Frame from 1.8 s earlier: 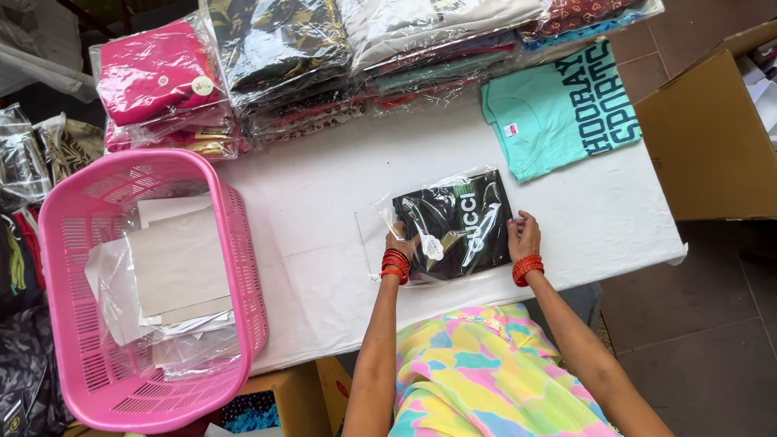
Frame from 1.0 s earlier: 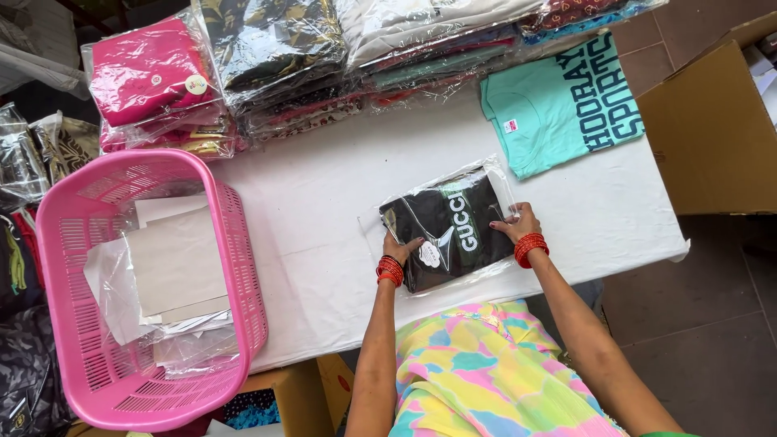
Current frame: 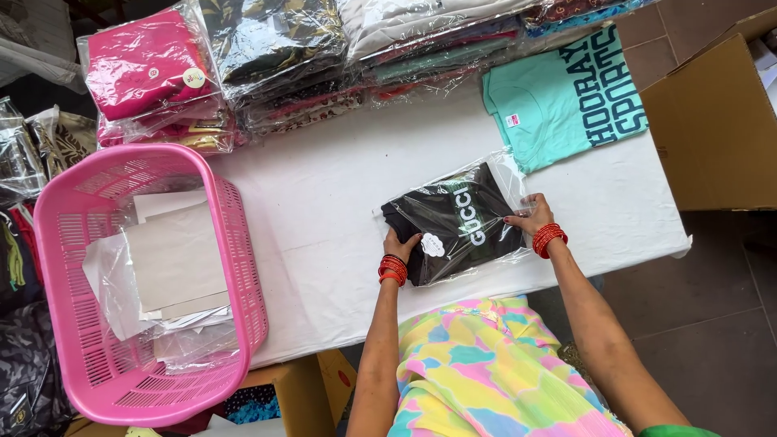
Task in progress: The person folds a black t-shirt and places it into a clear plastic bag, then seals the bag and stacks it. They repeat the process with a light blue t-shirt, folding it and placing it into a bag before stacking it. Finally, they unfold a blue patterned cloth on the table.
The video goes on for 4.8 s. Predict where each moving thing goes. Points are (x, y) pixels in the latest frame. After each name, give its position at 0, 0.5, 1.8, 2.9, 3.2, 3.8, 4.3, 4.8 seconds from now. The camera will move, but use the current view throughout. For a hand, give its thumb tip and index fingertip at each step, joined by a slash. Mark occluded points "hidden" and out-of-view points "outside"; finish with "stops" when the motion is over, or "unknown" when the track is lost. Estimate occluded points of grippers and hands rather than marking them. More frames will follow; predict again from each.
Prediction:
black Gucci t-shirt: (454, 225) (452, 223) (479, 225) (454, 223) (435, 222) (466, 212) (472, 222) (465, 232)
clear plastic bag with white label: (456, 222) (454, 221) (472, 226) (449, 225) (429, 225) (457, 215) (462, 225) (452, 236)
left hand: (420, 234)/(405, 224) (422, 238)/(417, 229) (508, 222)/(519, 193) (444, 244)/(459, 217) (433, 246)/(442, 214) (468, 238)/(479, 209) (416, 245)/(415, 218) (443, 279)/(435, 261)
right hand: (504, 220)/(524, 201) (502, 218)/(522, 200) (542, 194)/(532, 199) (385, 267)/(371, 236) (359, 280)/(346, 250) (372, 259)/(366, 224) (463, 234)/(466, 201) (506, 265)/(513, 234)

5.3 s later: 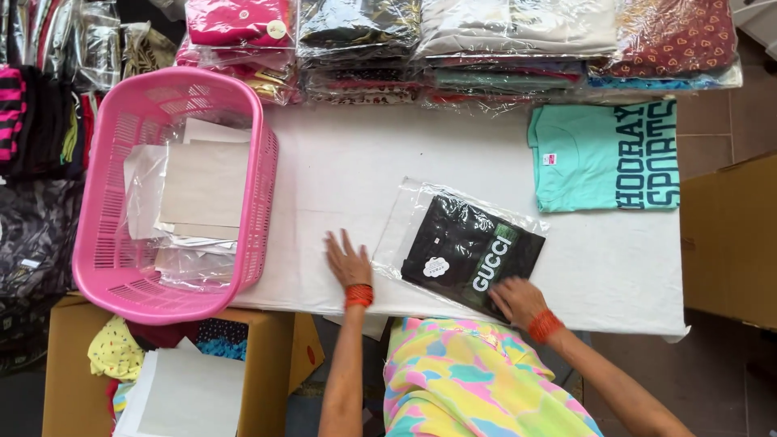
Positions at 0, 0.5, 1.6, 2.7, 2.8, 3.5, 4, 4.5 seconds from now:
black Gucci t-shirt: (471, 255) (468, 255) (459, 247) (459, 253) (457, 252) (462, 242) (470, 246) (511, 131)
clear plastic bag with white label: (460, 251) (457, 249) (448, 241) (459, 253) (457, 252) (463, 241) (471, 243) (511, 131)
left hand: (363, 243)/(340, 227) (397, 267)/(371, 273) (391, 257)/(384, 248) (394, 276)/(397, 277) (382, 263)/(378, 261) (406, 230)/(400, 217) (422, 247)/(416, 222) (431, 134)/(422, 100)
right hand: (493, 295)/(495, 290) (427, 193)/(430, 172) (428, 177)/(420, 173) (426, 196)/(425, 195) (422, 195)/(422, 195) (459, 225)/(468, 193) (510, 259)/(532, 245) (571, 147)/(575, 132)

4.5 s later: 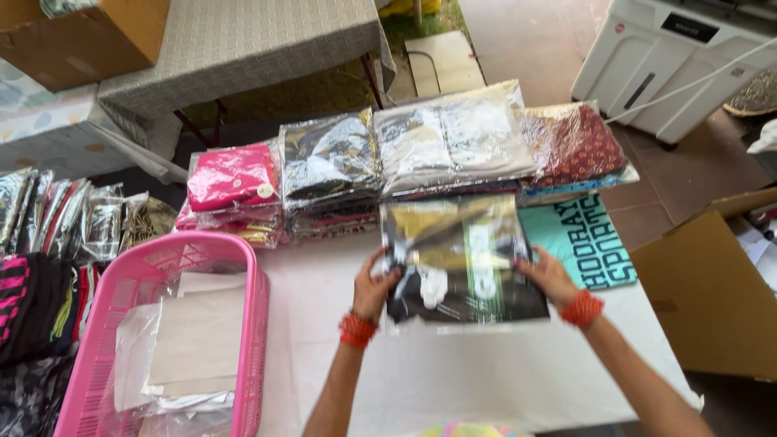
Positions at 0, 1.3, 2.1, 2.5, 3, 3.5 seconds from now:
black Gucci t-shirt: (463, 261) (450, 140) (438, 138) stops
clear plastic bag with white label: (463, 261) (450, 139) (438, 138) stops
left hand: (397, 273)/(385, 246) (438, 121)/(426, 98) (384, 167)/(370, 147) (368, 397)/(356, 376) (245, 391)/(228, 379) (220, 380)/(175, 385)
right hand: (517, 264)/(518, 249) (460, 120)/(465, 96) (497, 169)/(505, 148) (567, 298)/(592, 282) (535, 352)/(548, 332) (510, 385)/(519, 362)

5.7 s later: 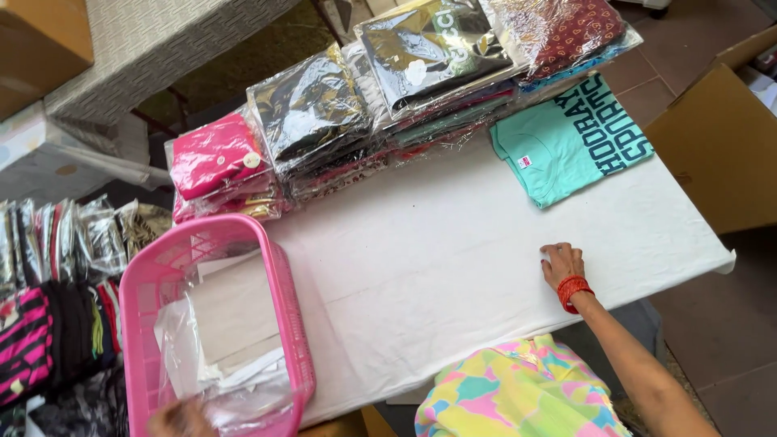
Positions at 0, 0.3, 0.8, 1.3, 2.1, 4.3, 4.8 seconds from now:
clear plastic bag with round stickers: (243, 398) (372, 304) (477, 275) (482, 283) (445, 274) (457, 272) (457, 272)
left hand: (216, 405)/(212, 395) (440, 279)/(448, 273) (522, 285)/(525, 280) (420, 242)/(425, 244) (314, 252)/(304, 245) unknown
right hand: (544, 264)/(543, 252) (549, 254)/(547, 245) (535, 266)/(540, 226) (576, 211)/(537, 215) (518, 268)/(519, 255) (523, 269)/(525, 262) (527, 269)/(529, 262)

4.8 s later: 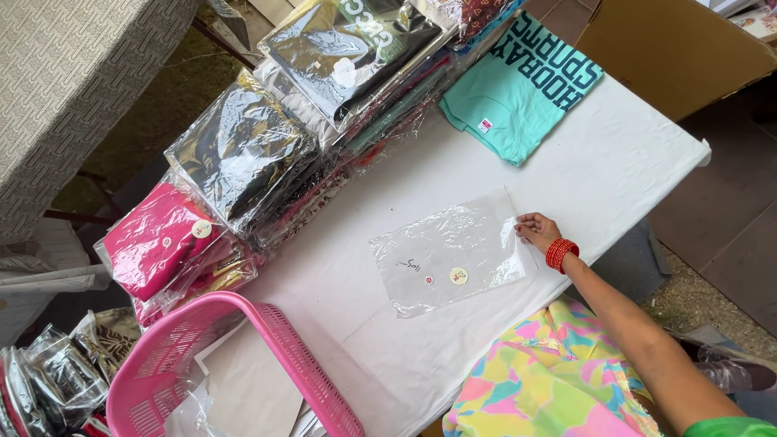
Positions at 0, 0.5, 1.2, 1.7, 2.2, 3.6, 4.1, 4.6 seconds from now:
clear plastic bag with round stickers: (447, 255) (447, 255) (447, 255) (447, 255) (453, 259) outside outside outside
plain crinkled clear plastic bag: hidden hidden (239, 289) (450, 220) (434, 228) (459, 216) (434, 263) (430, 245)
right hand: (519, 228)/(518, 220) (520, 224)/(518, 215) (526, 225)/(522, 215) (525, 227)/(518, 218) (515, 264)/(492, 240) (533, 228)/(526, 223) (502, 236)/(497, 234) (507, 255)/(494, 261)

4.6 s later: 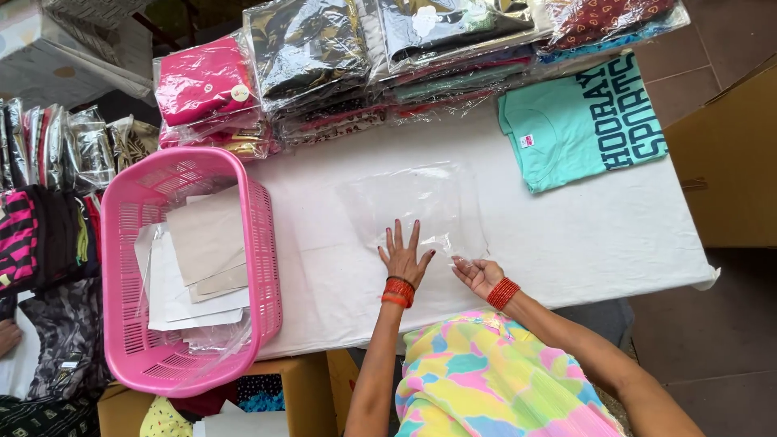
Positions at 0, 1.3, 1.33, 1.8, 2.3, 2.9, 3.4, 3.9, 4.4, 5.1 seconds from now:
light blue printed t-shirt: (582, 124) (582, 124) (584, 124) (597, 109) (601, 138) (559, 192) (551, 199) (563, 198) (571, 198) (523, 179)
left hand: (435, 252)/(417, 221) (515, 222)/(521, 203) (521, 221)/(527, 202) (568, 179)/(585, 142) (608, 171)/(602, 177) (514, 217)/(512, 210) (512, 236)/(495, 218) (564, 260)/(561, 240) (462, 234)/(433, 216) (427, 233)/(430, 224)
right hand: (474, 260)/(460, 258) (583, 172)/(602, 178) (579, 171)/(599, 177) (581, 151)/(578, 149) (634, 177)/(611, 164) (655, 204)/(612, 198) (593, 221)/(610, 195) (554, 225)/(560, 221) (572, 233)/(572, 214) (566, 231)/(541, 205)

